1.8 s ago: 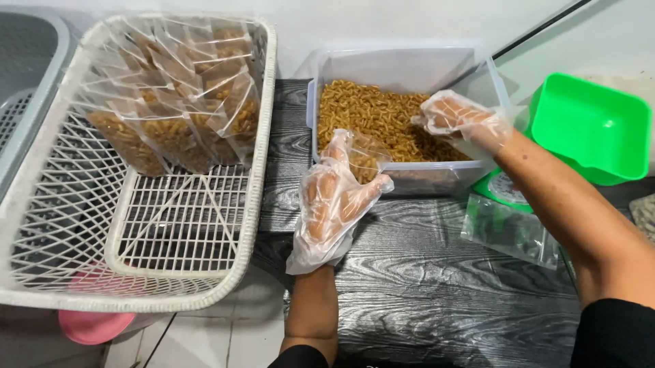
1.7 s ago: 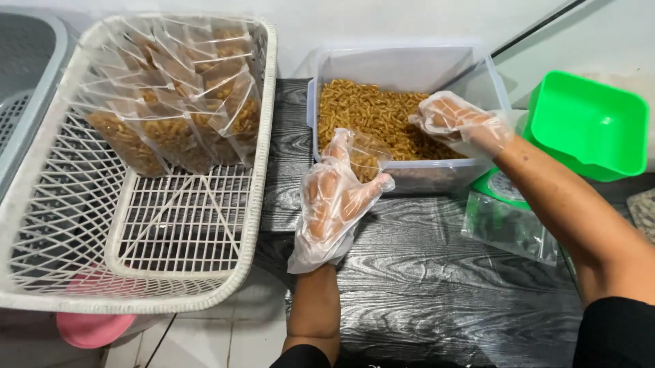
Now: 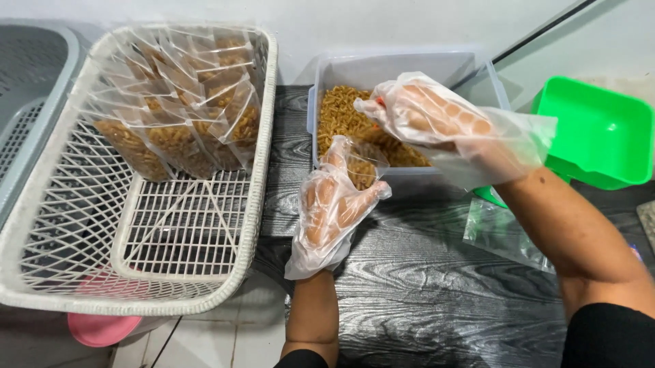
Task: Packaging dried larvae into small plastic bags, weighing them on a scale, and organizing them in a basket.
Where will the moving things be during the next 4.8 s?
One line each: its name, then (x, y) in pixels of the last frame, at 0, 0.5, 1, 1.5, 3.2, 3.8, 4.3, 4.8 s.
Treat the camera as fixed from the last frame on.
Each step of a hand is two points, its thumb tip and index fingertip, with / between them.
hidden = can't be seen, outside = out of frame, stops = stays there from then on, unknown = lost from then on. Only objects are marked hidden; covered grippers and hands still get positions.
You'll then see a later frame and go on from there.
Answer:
clear plastic bag of dried larvae: (361, 169) (360, 171) (362, 169) (345, 171) (343, 167) (322, 177) (315, 183) (312, 187)
orange plastic scoop: (380, 101) (416, 125) (405, 133) (423, 126) (372, 145) (426, 140) (435, 149) (441, 156)
left hand: (389, 184)/(342, 134) (386, 185)/(340, 142) (391, 178)/(341, 135) (376, 193)/(346, 131) (373, 177)/(336, 130) (354, 185)/(319, 147) (347, 192)/(307, 152) (346, 200)/(307, 154)
right hand: (416, 101)/(391, 102) (438, 85)/(430, 106) (491, 138)/(439, 141) (460, 134)/(433, 133) (417, 129)/(400, 167) (435, 152)/(427, 148) (422, 173)/(423, 156) (357, 238)/(351, 225)

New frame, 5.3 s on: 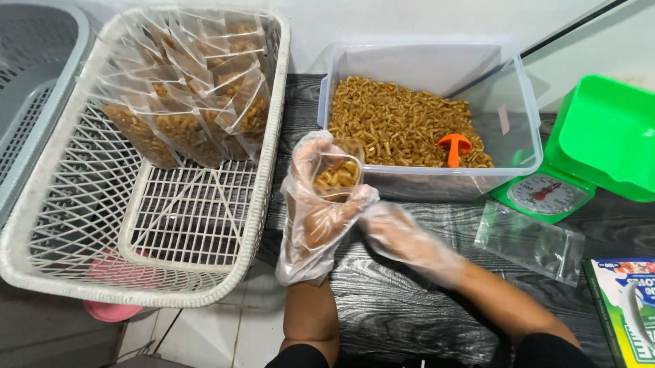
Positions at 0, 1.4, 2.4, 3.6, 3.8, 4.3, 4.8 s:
clear plastic bag of dried larvae: (337, 174) (478, 226) (460, 211) (385, 216) (390, 213) (405, 165) (395, 165)
orange plastic scoop: (454, 148) (454, 148) (454, 148) (454, 148) (454, 148) (467, 135) (462, 135)
left hand: (372, 189)/(328, 136) (461, 261)/(465, 211) (408, 220)/(410, 226) (432, 228)/(383, 197) (423, 218)/(386, 196) (435, 173)/(397, 149) (423, 175)/(383, 152)
right hand: (378, 232)/(367, 218) (528, 195)/(532, 203) (538, 199)/(558, 222) (393, 233)/(391, 218) (457, 175)/(454, 150) (441, 150)/(441, 147) (465, 93)/(465, 115)

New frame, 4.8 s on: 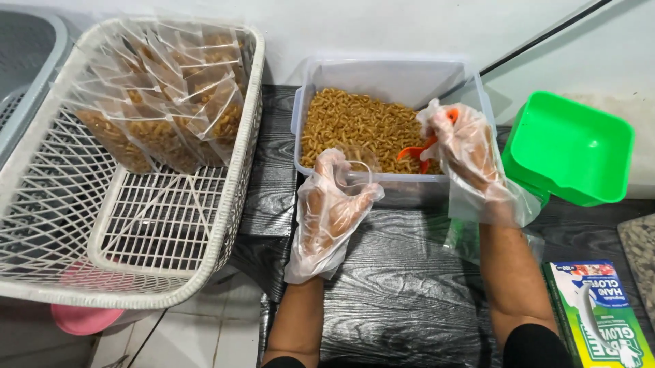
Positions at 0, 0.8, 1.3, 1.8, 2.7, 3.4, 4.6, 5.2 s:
clear plastic bag of dried larvae: (355, 176) (357, 181) (352, 192) (357, 204) (359, 184) (355, 192) (427, 246) (435, 241)
orange plastic scoop: (423, 149) (411, 141) (400, 150) (437, 155) (431, 133) (419, 137) (437, 172) (437, 172)
left hand: (380, 185)/(345, 163) (380, 188)/(345, 164) (379, 194)/(349, 162) (375, 204)/(348, 161) (378, 192)/(349, 162) (384, 198)/(350, 161) (432, 279)/(427, 220) (448, 273)/(438, 226)
right hand: (421, 111)/(422, 131) (470, 101)/(444, 134) (398, 190)/(398, 184) (438, 135)/(438, 143) (509, 84)/(498, 111) (440, 151)/(427, 145) (453, 255)/(445, 231) (461, 248)/(447, 243)

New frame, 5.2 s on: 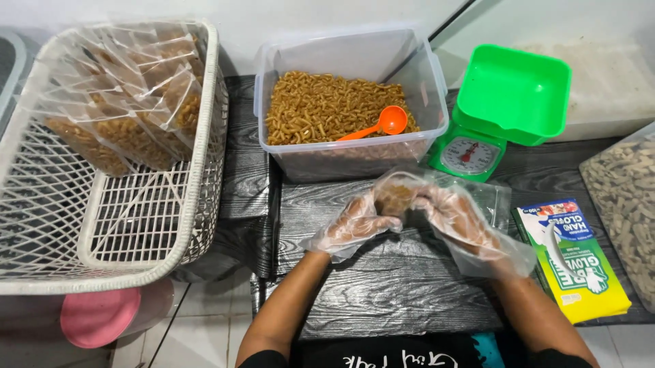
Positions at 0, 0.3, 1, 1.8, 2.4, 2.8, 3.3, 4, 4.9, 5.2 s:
clear plastic bag of dried larvae: (395, 195) (494, 106) (523, 72) (522, 75) (523, 81) (468, 118) (365, 206) (362, 225) stops
left hand: (410, 223)/(399, 182) (494, 143)/(503, 78) (519, 84)/(515, 39) (493, 78)/(495, 23) (554, 58)/(550, 24) (493, 108)/(485, 59) (360, 188)/(353, 167) (299, 197)/(300, 196) (348, 188)/(350, 192) (349, 192)/(351, 192)
right hand: (419, 199)/(407, 196) (532, 111)/(528, 112) (552, 78)/(557, 72) (620, 69)/(628, 62) (652, 37)/(566, 35) (494, 100)/(489, 82) (365, 183)/(359, 176) (374, 189)/(378, 193) stops

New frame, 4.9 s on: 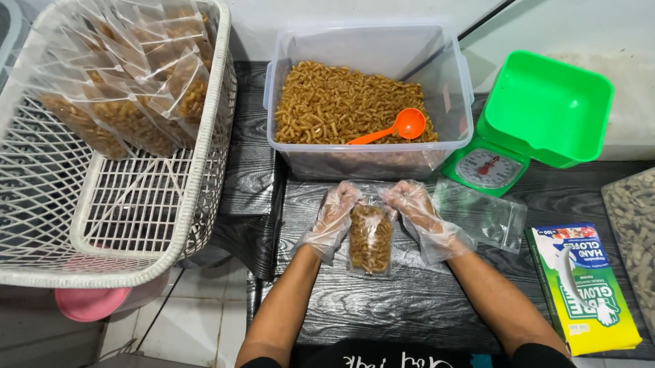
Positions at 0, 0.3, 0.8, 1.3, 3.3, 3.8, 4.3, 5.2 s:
clear plastic bag of dried larvae: (370, 233) (371, 233) (369, 231) (350, 257) (116, 237) (110, 161) (164, 142) (165, 125)
left hand: (358, 192)/(360, 196) (360, 196)/(361, 196) (355, 191)/(359, 192) (367, 196)/(382, 198) (180, 266)/(181, 218) (131, 186)/(126, 162) (199, 178)/(170, 182) (204, 171)/(193, 175)
right hand: (386, 195)/(390, 195) (388, 198)/(388, 194) (389, 197)/(391, 199) (371, 216)/(363, 186) (171, 169)/(180, 226) (98, 127)/(112, 125) (106, 115)/(99, 88) (442, 193)/(410, 176)

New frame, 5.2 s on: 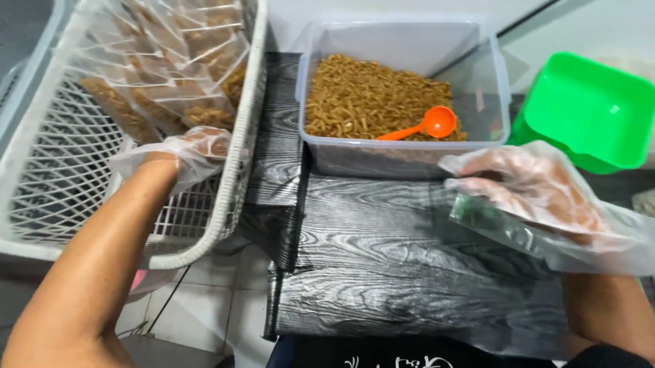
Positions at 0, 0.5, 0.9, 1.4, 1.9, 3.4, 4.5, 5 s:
orange plastic scoop: (424, 127) (424, 127) (424, 127) (424, 127) (424, 127) (394, 142) (447, 116) (434, 111)
empty clear plastic bag: (481, 220) (481, 220) (490, 232) (432, 234) (438, 238) (351, 139) (378, 135) (342, 134)
left hand: (235, 162)/(224, 165) (210, 176)/(216, 168) (335, 255)/(326, 232) (465, 297)/(493, 234) (464, 287)/(445, 193) (388, 146)/(347, 102) (398, 150)/(363, 105) (377, 136)/(334, 104)
right hand: (490, 196)/(458, 178) (608, 238)/(562, 224) (517, 236)/(533, 211) (482, 234)/(476, 216) (486, 242)/(472, 225) (400, 133)/(399, 129) (448, 103)/(445, 110) (440, 101)/(440, 112)

